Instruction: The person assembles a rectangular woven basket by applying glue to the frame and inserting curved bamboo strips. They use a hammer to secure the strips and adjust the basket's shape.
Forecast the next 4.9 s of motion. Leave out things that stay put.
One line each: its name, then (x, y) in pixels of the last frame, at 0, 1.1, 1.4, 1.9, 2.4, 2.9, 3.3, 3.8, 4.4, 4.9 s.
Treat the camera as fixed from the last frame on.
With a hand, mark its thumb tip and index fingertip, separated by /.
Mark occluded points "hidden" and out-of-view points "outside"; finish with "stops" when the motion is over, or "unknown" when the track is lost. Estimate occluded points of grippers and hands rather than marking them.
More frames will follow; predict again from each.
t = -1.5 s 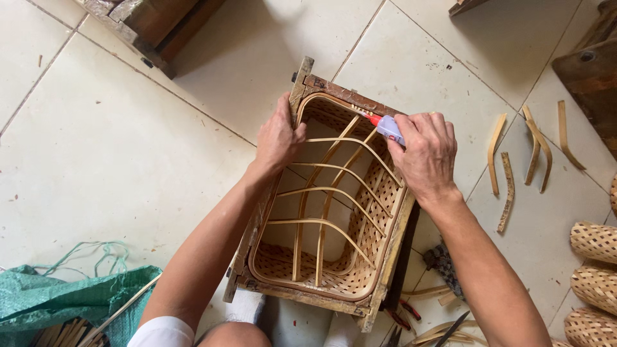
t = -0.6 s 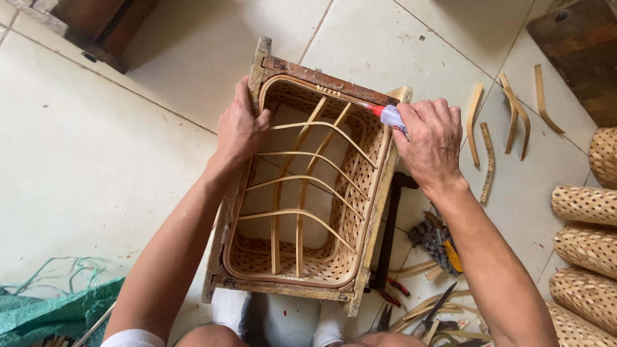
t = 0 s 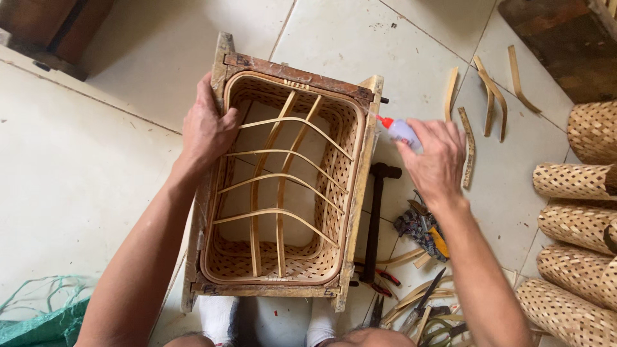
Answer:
woven basket in wooden mold frame: (284, 180) (283, 175) (286, 171) (287, 170) (289, 168) (290, 168) (301, 157) (298, 158) stops
small glue bottle with red cap: (401, 132) (369, 204) (367, 214) (361, 239) (359, 272) (358, 280) (373, 295) (362, 273) (359, 275) (344, 277)
left hand: (230, 109)/(210, 70) (224, 109)/(207, 69) (224, 109)/(205, 67) (230, 96)/(193, 66) (219, 255)/(188, 215) (235, 292)/(192, 242) (251, 268)/(210, 223) (240, 261)/(211, 218) stops
right hand: (394, 141)/(405, 124) (371, 202)/(362, 201) (372, 212)/(364, 213) (364, 240)/(357, 241) (362, 271)/(354, 267) (360, 280)/(353, 282) (370, 307)/(368, 295) (360, 284)/(366, 259) (361, 287)/(366, 263) (346, 287)/(347, 266)

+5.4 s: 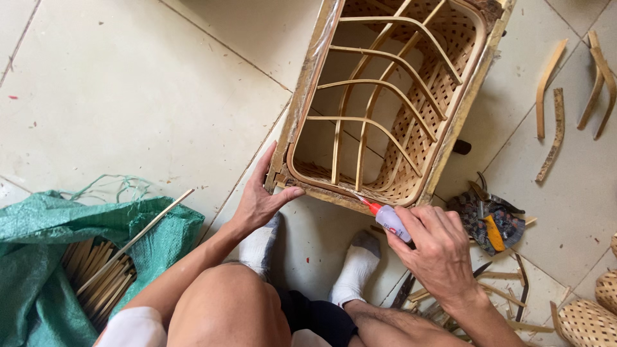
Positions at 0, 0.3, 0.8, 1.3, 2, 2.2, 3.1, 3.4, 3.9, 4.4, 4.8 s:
small glue bottle with red cap: (389, 220) (372, 213) (354, 206) (351, 206) (320, 125) (312, 124) (333, 81) (333, 75) (363, 28) (358, 18) outside
right hand: (389, 234)/(398, 210) (373, 226)/(380, 202) (356, 218)/(360, 194) (355, 218)/(358, 194) (333, 123)/(319, 107) (322, 123)/(308, 105) (345, 72)/(331, 63) (342, 66)/(333, 55) (374, 16)/(363, 6) (372, 8)/outside outside

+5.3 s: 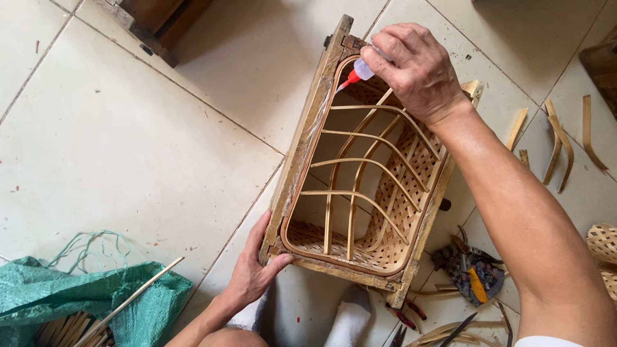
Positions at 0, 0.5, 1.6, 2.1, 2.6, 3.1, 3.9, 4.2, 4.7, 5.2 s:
small glue bottle with red cap: (363, 68) (377, 40) (444, 93) (459, 97) (436, 91) (462, 101) (497, 116) (524, 147) (449, 200) (455, 199)
left hand: (291, 258)/(270, 211) (292, 258)/(270, 212) (290, 255)/(270, 209) (290, 253)/(271, 209) (290, 253)/(272, 208) (292, 253)/(273, 208) (290, 250)/(275, 208) (292, 248)/(276, 204) (280, 241)/(267, 204) (282, 243)/(270, 206)
right hand: (378, 59)/(371, 54) (394, 33)/(388, 26) (444, 103)/(457, 87) (461, 107)/(471, 90) (437, 101)/(448, 85) (466, 114)/(478, 97) (499, 127)/(512, 115) (507, 157)/(531, 143) (457, 200)/(442, 198) (461, 199)/(446, 193)

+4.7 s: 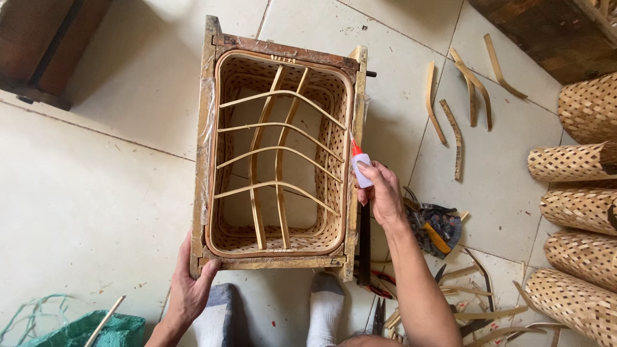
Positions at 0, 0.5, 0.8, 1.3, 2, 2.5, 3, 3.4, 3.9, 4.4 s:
small glue bottle with red cap: (362, 168) (366, 165) (366, 148) (361, 236) (360, 270) (349, 269) (345, 270) (327, 266) (314, 269) (295, 270)
left hand: (216, 259)/(196, 227) (217, 261)/(197, 228) (218, 262)/(198, 230) (218, 261)/(199, 229) (218, 265)/(193, 227) (217, 265)/(199, 229) (217, 267)/(199, 229) (217, 268)/(198, 229) (216, 271)/(197, 230) (214, 272)/(195, 232)
right hand: (365, 165)/(357, 168) (367, 164)/(359, 163) (370, 144)/(361, 149) (365, 237)/(355, 234) (357, 282)/(357, 266) (350, 280)/(351, 255) (347, 283)/(347, 257) (331, 278)/(328, 253) (321, 281)/(316, 256) (300, 280)/(297, 257)

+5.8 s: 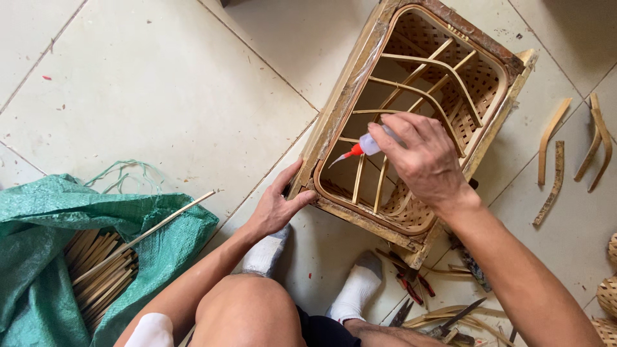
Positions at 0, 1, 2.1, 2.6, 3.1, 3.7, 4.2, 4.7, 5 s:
woven basket in wooden mold frame: (413, 120) (409, 119) (408, 124) (393, 123) (389, 130) (442, 110) (524, 101) (406, 121) (433, 147)
small glue bottle with red cap: (371, 144) (383, 95) (427, 21) (529, 156) (525, 176) stops
left hand: (314, 196)/(300, 159) (314, 194)/(302, 158) (313, 188)/(304, 151) (326, 12)/(327, 37) outside outside (344, 77)/(369, 58) (282, 192)/(282, 166) (307, 222)/(293, 149)
right hand: (386, 140)/(375, 125) (396, 89)/(388, 77) (436, 12)/(436, 2) (516, 153)/(532, 154) (493, 178)/(499, 177) outside/(592, 64) (497, 235)/(515, 205) (366, 251)/(369, 244) (415, 283)/(423, 274)

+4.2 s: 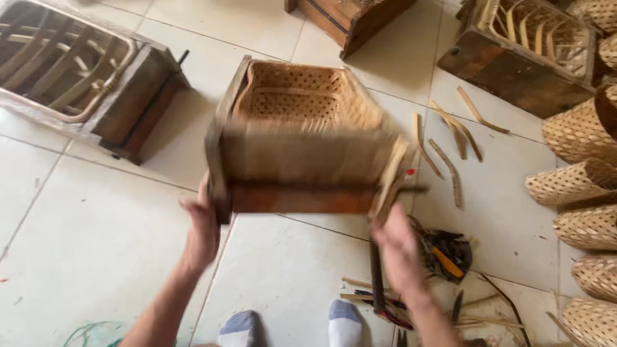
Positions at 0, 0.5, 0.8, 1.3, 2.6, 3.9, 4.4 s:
woven basket in wooden mold frame: (307, 145) (285, 187) (283, 203) (272, 185) (292, 187) (306, 174) (295, 186)
dark-bladed knife with wooden handle: (456, 310) (456, 310) (456, 310) (456, 310) (467, 306) (390, 274) (388, 280)
left hand: (187, 200)/(215, 172) (234, 300)/(227, 277) (225, 319)/(179, 269) (301, 290)/(290, 257) (317, 283)/(311, 244) (344, 271)/(348, 246) (313, 278)/(321, 255)
right hand: (375, 231)/(381, 199) (336, 305)/(342, 295) (393, 306)/(397, 293) (406, 305)/(406, 296) (458, 309)/(464, 298) (391, 282)/(384, 263) (388, 292)/(370, 258)

